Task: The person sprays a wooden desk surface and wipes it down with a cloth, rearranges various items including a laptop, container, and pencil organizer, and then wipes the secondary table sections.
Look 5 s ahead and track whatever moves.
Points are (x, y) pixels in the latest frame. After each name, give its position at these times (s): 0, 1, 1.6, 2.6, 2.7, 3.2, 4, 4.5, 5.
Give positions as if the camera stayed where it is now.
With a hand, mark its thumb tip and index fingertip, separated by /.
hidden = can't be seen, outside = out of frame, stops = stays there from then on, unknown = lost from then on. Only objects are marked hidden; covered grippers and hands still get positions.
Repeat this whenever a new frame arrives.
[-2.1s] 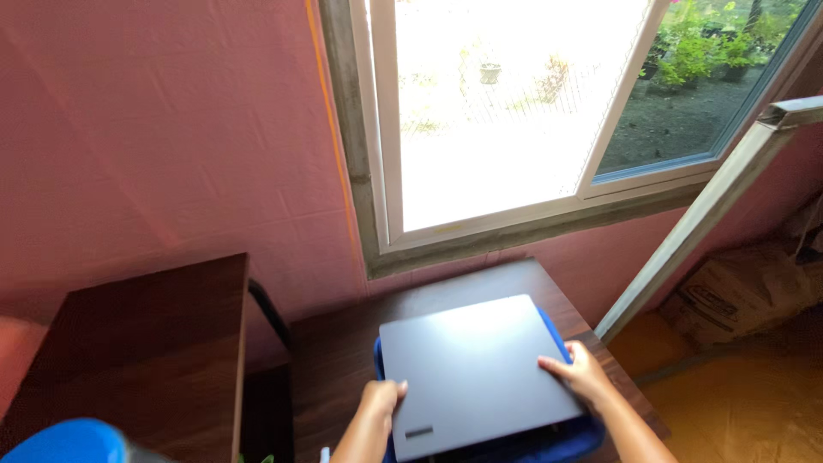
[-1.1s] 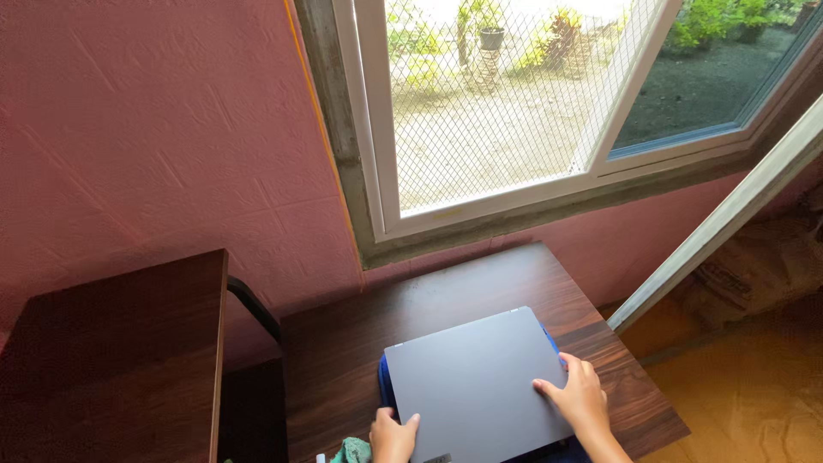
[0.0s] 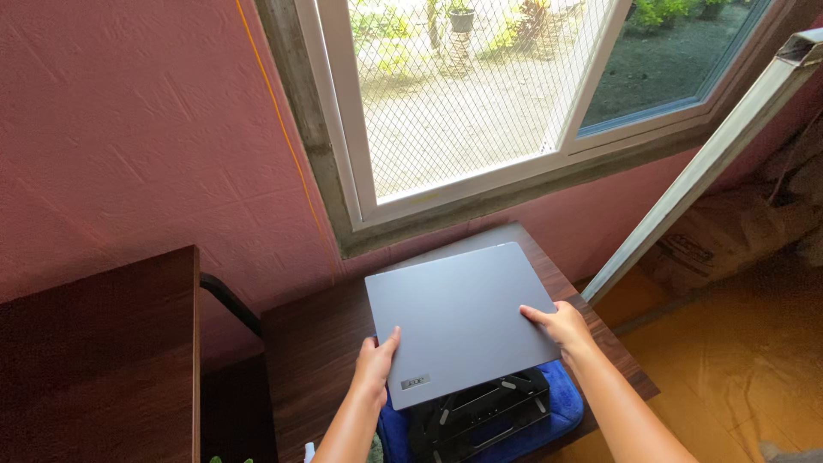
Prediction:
gray laptop: (460, 322) (472, 378) (474, 379) (474, 381) (476, 382) (481, 384) (504, 361) stops
left hand: (397, 331)/(395, 337) (406, 408)/(408, 408) (417, 416)/(416, 413) (414, 419)/(391, 414) (416, 420)/(393, 417) (418, 429)/(391, 425) outside/(258, 420) outside outside
right hand: (523, 308)/(535, 312) (527, 363)/(544, 361) (526, 365)/(544, 357) (525, 371)/(554, 364) (525, 372)/(555, 366) (530, 373)/(562, 358) (341, 439)/(336, 356) outside outside

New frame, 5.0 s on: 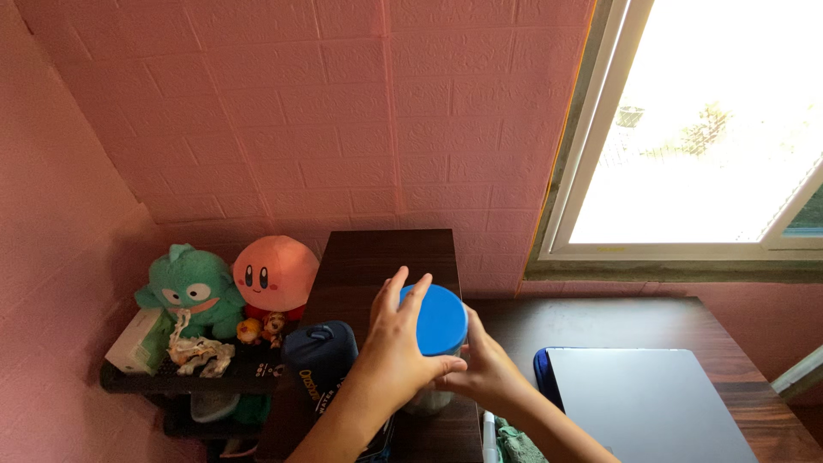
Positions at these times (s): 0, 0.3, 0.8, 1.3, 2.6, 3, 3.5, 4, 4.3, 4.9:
clear jar with blue lid: (430, 341) (472, 314) (540, 281) (520, 281) (486, 281) stops
dark navy case: (321, 360) (321, 360) (321, 360) (321, 360) (321, 360) (321, 360) (321, 360) (321, 360) (321, 360) (336, 350)
black watch-face tin: (347, 418) (347, 418) (347, 418) (347, 418) (347, 418) (347, 418) (347, 418) (347, 418) (366, 399) (416, 354)
left hand: (461, 371)/(424, 273) (486, 342)/(443, 246) (544, 303)/(510, 239) (502, 270)/(496, 268) (491, 295)/(462, 281) (523, 304)/(494, 279) (529, 339)/(493, 290) (356, 373)/(320, 317) (343, 360)/(280, 322) (353, 363)/(308, 326)
right hand: (428, 381)/(444, 302) (471, 344)/(498, 275) (532, 305)/(561, 252) (521, 296)/(537, 259) (496, 301)/(516, 267) (516, 306)/(537, 275) (514, 341)/(508, 298) (377, 429)/(397, 335) outside/(372, 351) (405, 396)/(424, 321)

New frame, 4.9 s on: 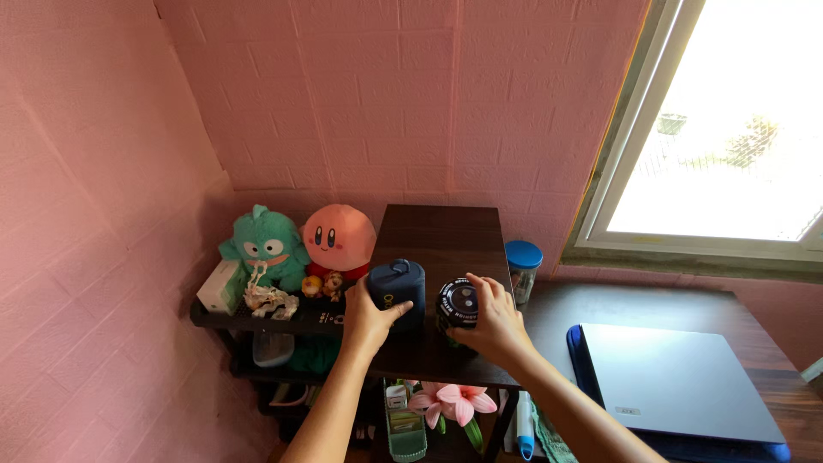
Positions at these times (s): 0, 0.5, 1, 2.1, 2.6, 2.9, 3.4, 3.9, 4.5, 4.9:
dark navy case: (396, 292) (412, 258) (492, 215) (564, 275) (564, 288) (559, 289) (546, 276) (540, 272) stops
left hand: (410, 304)/(371, 272) (431, 270)/(393, 246) (508, 225)/(469, 196) (575, 292)/(547, 274) (559, 287)/(548, 274) (537, 264)/(534, 240) (532, 267)/(530, 255) (525, 262)/(525, 255) (531, 269)/(520, 249) (578, 289)/(547, 254)
right hand: (452, 335)/(472, 274) (456, 308)/(480, 246) (490, 260)/(517, 206) (561, 292)/(578, 255) (559, 305)/(575, 269) (555, 308)/(567, 270) (546, 294)/(552, 257) (540, 287)/(549, 252) (544, 292)/(562, 250) (555, 295)/(554, 262)

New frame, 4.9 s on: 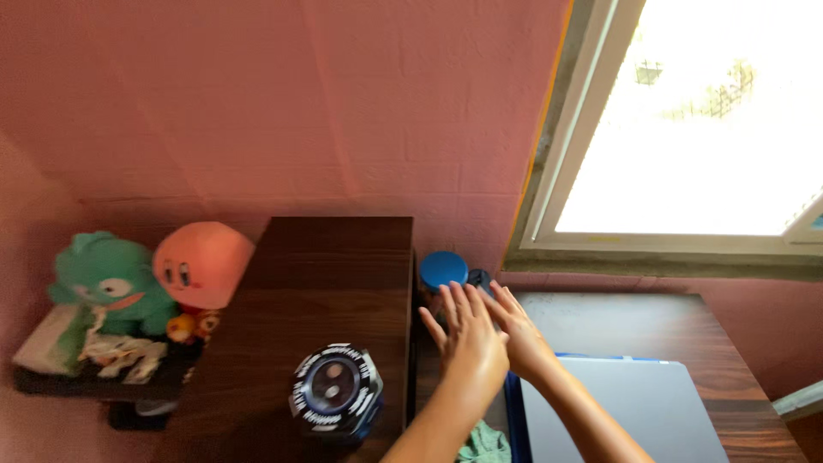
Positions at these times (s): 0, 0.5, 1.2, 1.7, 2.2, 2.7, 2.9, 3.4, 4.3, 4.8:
black watch-face tin: (337, 391) (337, 391) (378, 366) (506, 311) (518, 300) (510, 297) stops
left hand: (502, 336)/(463, 287) (389, 451)/(319, 327) (378, 417)/(331, 333) (482, 340)/(473, 286) (506, 332)/(508, 321) (509, 329)/(496, 310) (510, 329)/(493, 310) (513, 358)/(500, 322) outside/(472, 460) outside
right hand: (478, 337)/(477, 291) (394, 419)/(385, 344) (370, 423)/(403, 327) (505, 342)/(532, 287) (513, 320)/(540, 283) (508, 314)/(530, 281) (507, 316)/(531, 281) (518, 327)/(538, 286) outside/(506, 442) outside

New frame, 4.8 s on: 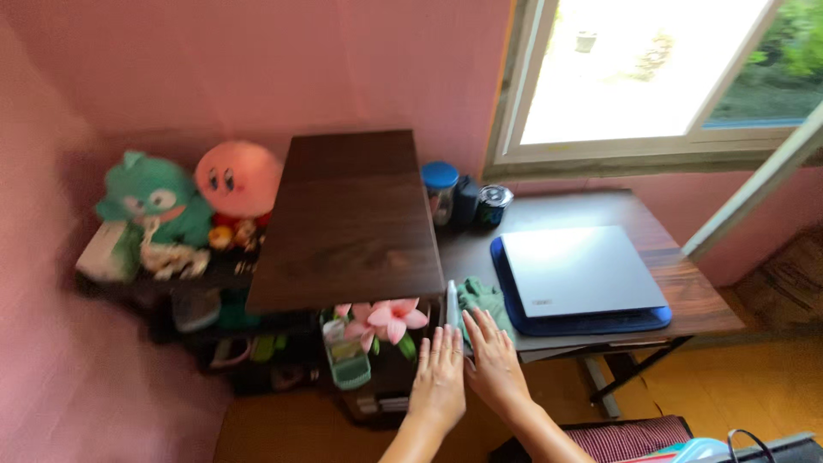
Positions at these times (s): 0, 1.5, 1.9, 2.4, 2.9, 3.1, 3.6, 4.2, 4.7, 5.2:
green pencil organizer basket: hidden (341, 345) (348, 344) (340, 384) (349, 419) (371, 433) (461, 416) (573, 360) (603, 302) (584, 250)
left hand: (454, 374)/(452, 331) (338, 368)/(329, 360) (348, 369)/(343, 365) (319, 374)/(322, 370) (317, 406)/(329, 403) (338, 423)/(345, 417) (424, 391)/(425, 396) (520, 332)/(504, 333) (545, 288)/(531, 296) (537, 247)/(535, 263)
right hand: (466, 361)/(468, 315) (358, 360)/(367, 342) (373, 361)/(370, 357) (373, 390)/(366, 386) (392, 419)/(385, 408) (414, 431)/(407, 421) (489, 422)/(498, 392) (580, 382)/(581, 375) (618, 321)/(617, 314) (604, 259)/(605, 256)

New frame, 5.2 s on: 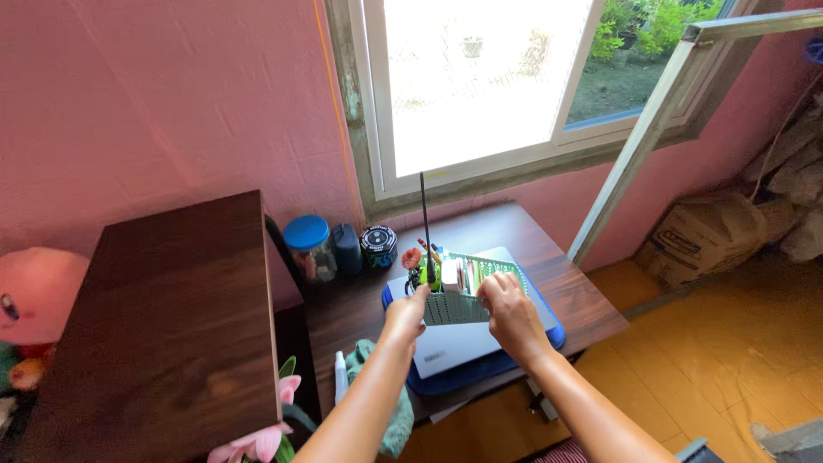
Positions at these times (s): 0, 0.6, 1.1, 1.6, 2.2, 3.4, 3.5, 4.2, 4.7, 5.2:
green pencil organizer basket: (465, 289) (443, 224) (429, 222) (426, 225) stops
white and blue spray bottle: (341, 377) (341, 377) (341, 377) (341, 377) (341, 377) (341, 377) (341, 377) (345, 371) (352, 371) (367, 353)
green cleaning cloth: (379, 399) (379, 399) (379, 399) (379, 399) (379, 399) (379, 399) (379, 399) (375, 364) (380, 362) (413, 332)
left hand: (426, 285)/(430, 301) (413, 241)/(413, 246) (411, 242)/(408, 243) (407, 245)/(414, 251) (409, 247)/(413, 255) (410, 306)/(394, 275) (400, 319)/(382, 288) (362, 398)/(347, 366) (366, 401)/(348, 363) (368, 337)/(351, 330)
right hand: (486, 297)/(485, 295) (458, 232)/(456, 230) (448, 227)/(447, 228) (444, 228)/(442, 228) (445, 231)/(440, 227) (440, 301)/(441, 266) (433, 313)/(433, 276) (368, 397)/(367, 355) (386, 364)/(377, 333) (420, 314)/(423, 287)

